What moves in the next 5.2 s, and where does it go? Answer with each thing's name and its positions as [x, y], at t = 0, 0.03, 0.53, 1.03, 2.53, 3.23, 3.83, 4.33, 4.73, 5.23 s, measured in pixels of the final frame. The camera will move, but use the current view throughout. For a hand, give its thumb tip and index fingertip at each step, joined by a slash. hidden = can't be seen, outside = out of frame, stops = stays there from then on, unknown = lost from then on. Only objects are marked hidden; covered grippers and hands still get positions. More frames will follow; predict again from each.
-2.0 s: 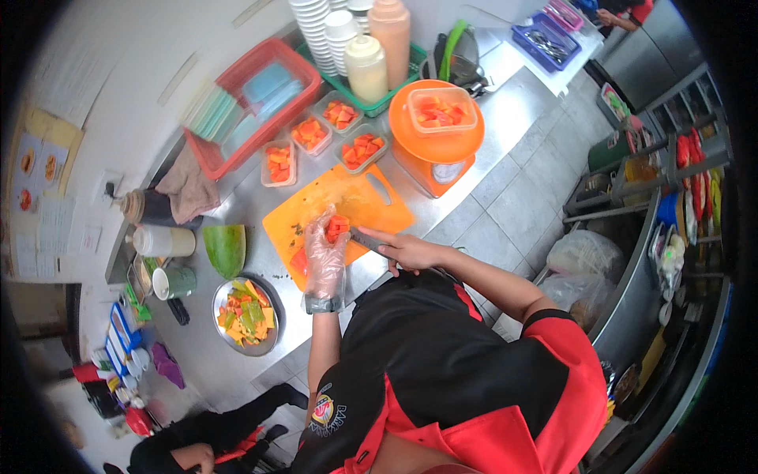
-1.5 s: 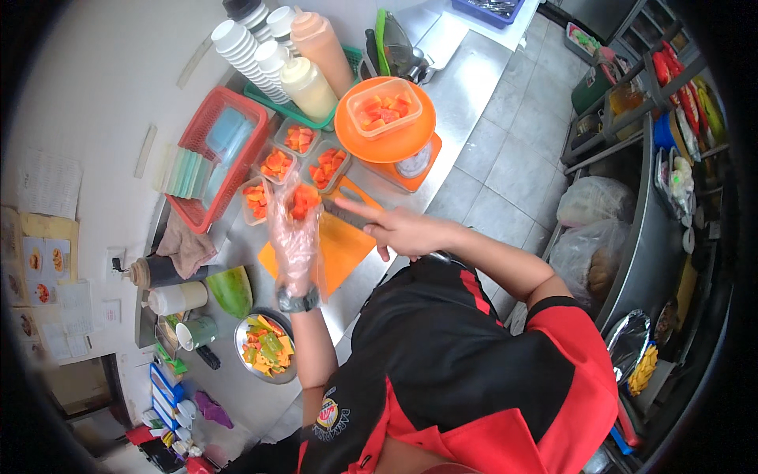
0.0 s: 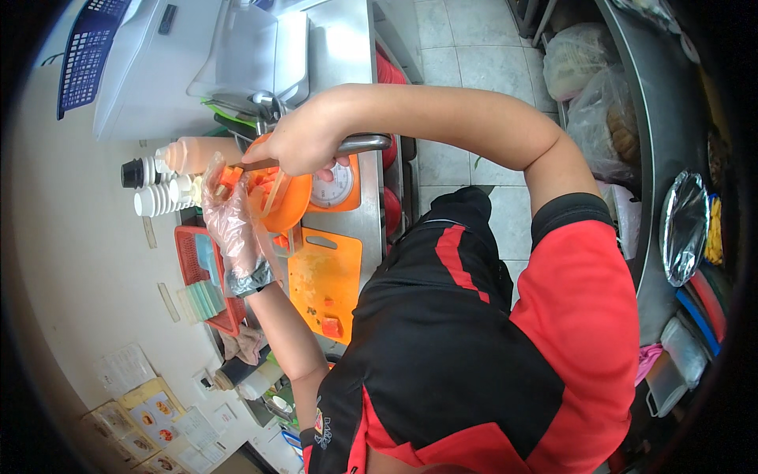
kitchen knife: [290, 158] [291, 157] [279, 157] [281, 160] [297, 116] [312, 181] [326, 258] [339, 267] stops
clear plastic tub: [268, 190] [268, 190] [268, 190] [268, 190] [268, 190] [268, 190] [268, 190] [268, 190] [267, 177] [252, 265]
handful of diced papaya: [229, 179] [229, 178] [228, 176] [230, 177] hidden [209, 230] [280, 294] [322, 294] stops
left hand: [242, 180]/[222, 161] [241, 179]/[222, 161] [242, 173]/[221, 161] [236, 175]/[219, 169] [266, 171]/[262, 154] [201, 235]/[202, 213] [276, 293]/[272, 282] [329, 292]/[320, 285] [314, 308]/[303, 301] [302, 333]/[293, 330]
right hand: [308, 161]/[255, 153] [308, 160]/[254, 154] [307, 159]/[255, 150] [302, 157]/[250, 153] [323, 120]/[273, 104] [320, 188]/[267, 175] [345, 246]/[323, 245] [340, 239]/[324, 230] [301, 164]/[286, 156] [278, 238]/[268, 239]

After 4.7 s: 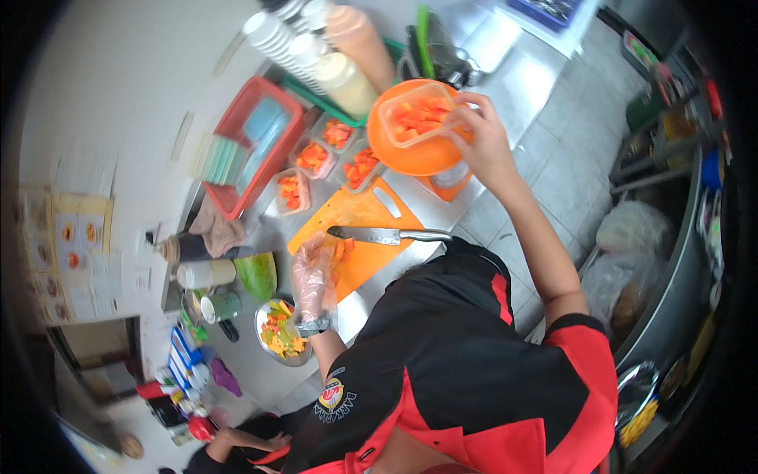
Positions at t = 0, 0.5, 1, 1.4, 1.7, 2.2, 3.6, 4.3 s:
clear plastic tub: [418, 116] [345, 173] [333, 224] [343, 234] [336, 239] [302, 222] [274, 232] [274, 232]
clear plastic tub: hidden hidden hidden hidden hidden hidden [222, 133] [202, 102]
left hand: [328, 250]/[322, 237] [307, 267]/[300, 258] [346, 258]/[333, 240] [350, 260]/[345, 247] [344, 265]/[340, 257] [263, 296]/[261, 290] [287, 330]/[286, 324] [288, 318]/[285, 312]
right hand: [449, 133]/[447, 117] [390, 173]/[385, 168] [368, 226]/[363, 220] [368, 234]/[363, 230] [358, 239]/[352, 235] [318, 240]/[316, 229] [229, 144]/[210, 137] [198, 97]/[213, 69]

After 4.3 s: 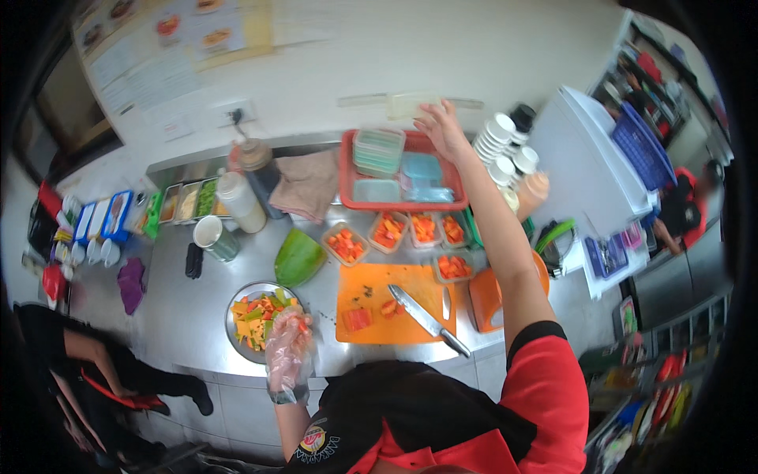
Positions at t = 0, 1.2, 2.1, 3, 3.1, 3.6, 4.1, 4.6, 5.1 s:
kitchen knife: [426, 320] [430, 326] [418, 336] [544, 321] [548, 323] [513, 326] [408, 329] [415, 330] [402, 341]
clear plastic tub: [413, 107] [524, 278] stops
handful of diced papaya: [391, 308] hidden [392, 310] [521, 269] [522, 270] [522, 275] stops
left hand: [294, 320]/[293, 312] [444, 259]/[444, 247] [392, 315]/[395, 295] [524, 272]/[533, 262] [523, 274]/[535, 265] [398, 286]/[399, 264] [350, 327]/[354, 297] [345, 308]/[341, 305] [363, 333]/[349, 305]
right hand: [426, 105]/[436, 97] [445, 347]/[444, 329] [429, 356]/[426, 334] [538, 354]/[550, 329] [542, 358]/[554, 333] [504, 355]/[506, 342] [425, 356]/[418, 335] [430, 357]/[425, 336] [426, 355]/[416, 342]

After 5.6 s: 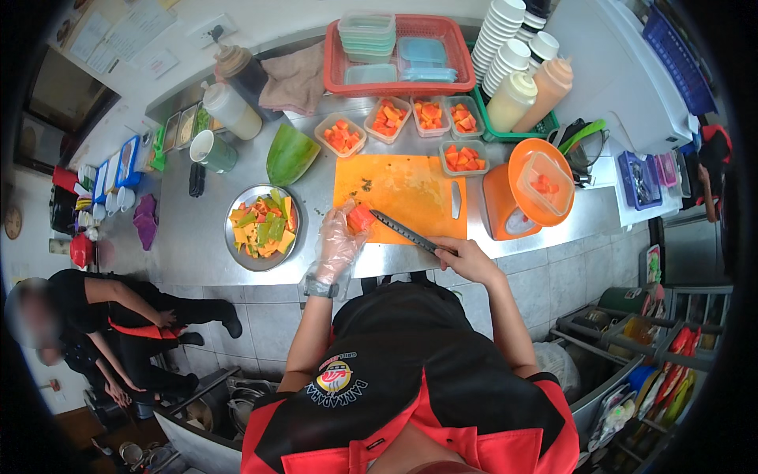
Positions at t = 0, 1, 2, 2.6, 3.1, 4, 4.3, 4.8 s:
kitchen knife: [412, 235] [441, 220] [438, 236] [436, 236] [431, 236] [429, 234] [454, 233] [449, 242]
peeled papaya chunk: [360, 217] [399, 224] [416, 215] stops
left hand: [367, 232]/[352, 203] [402, 239]/[394, 210] [419, 232]/[409, 201] [411, 232]/[401, 205] [412, 231]/[401, 206] [410, 230]/[402, 203] [400, 219]/[427, 199] [413, 227]/[428, 197]
right hand: [438, 252]/[429, 237] [454, 251]/[452, 221] [448, 278]/[449, 243] [448, 280]/[446, 241] [441, 276]/[439, 239] [440, 275]/[438, 238] [457, 276]/[464, 239] [454, 281]/[460, 246]

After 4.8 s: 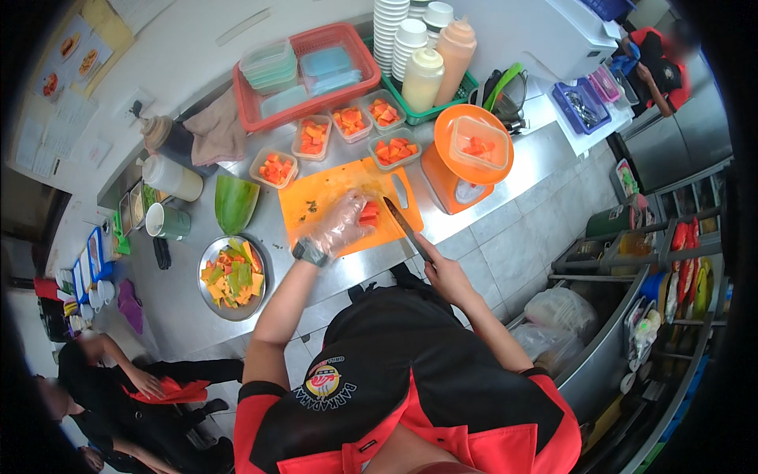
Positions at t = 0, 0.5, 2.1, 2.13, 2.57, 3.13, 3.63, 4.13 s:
kitchen knife: [409, 232] [395, 229] [387, 233] [386, 234] [381, 231] [381, 237] [397, 230] [521, 199]
peeled papaya chunk: [368, 214] [368, 219] [367, 217] [367, 218] [367, 216] [368, 213] [366, 190] [478, 137]
left hand: [369, 231]/[374, 197] [368, 243]/[352, 204] [372, 234]/[351, 202] [372, 234]/[351, 202] [370, 235]/[350, 202] [368, 232]/[349, 200] [378, 209]/[362, 166] [480, 147]/[480, 122]
right hand: [427, 267]/[420, 232] [414, 262]/[405, 229] [405, 268]/[395, 233] [404, 269]/[393, 234] [402, 269]/[392, 231] [391, 265]/[384, 228] [407, 257]/[403, 214] [514, 243]/[534, 198]

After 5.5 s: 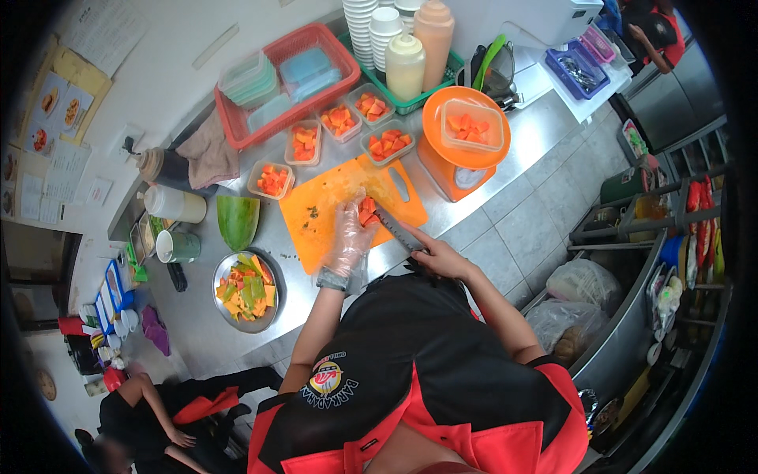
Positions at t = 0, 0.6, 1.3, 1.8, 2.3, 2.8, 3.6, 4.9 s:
kitchen knife: [400, 233] [394, 229] [459, 192] [514, 156] [476, 226] [412, 227] [414, 221] [353, 212]
peeled papaya chunk: [368, 212] [362, 206] [416, 134] [477, 123] [471, 126] stops
left hand: [374, 224]/[361, 191] [369, 215]/[352, 190] [429, 156]/[413, 114] [469, 124]/[475, 99] [345, 152]/[343, 140] [349, 142]/[352, 145] [301, 153]/[300, 147] [253, 212]/[209, 197]
right hand: [416, 257]/[403, 221] [410, 251]/[395, 217] [469, 224]/[462, 169] [526, 202]/[522, 152] [494, 264]/[486, 220] [432, 260]/[411, 226] [437, 257]/[420, 222] [372, 230]/[352, 204]

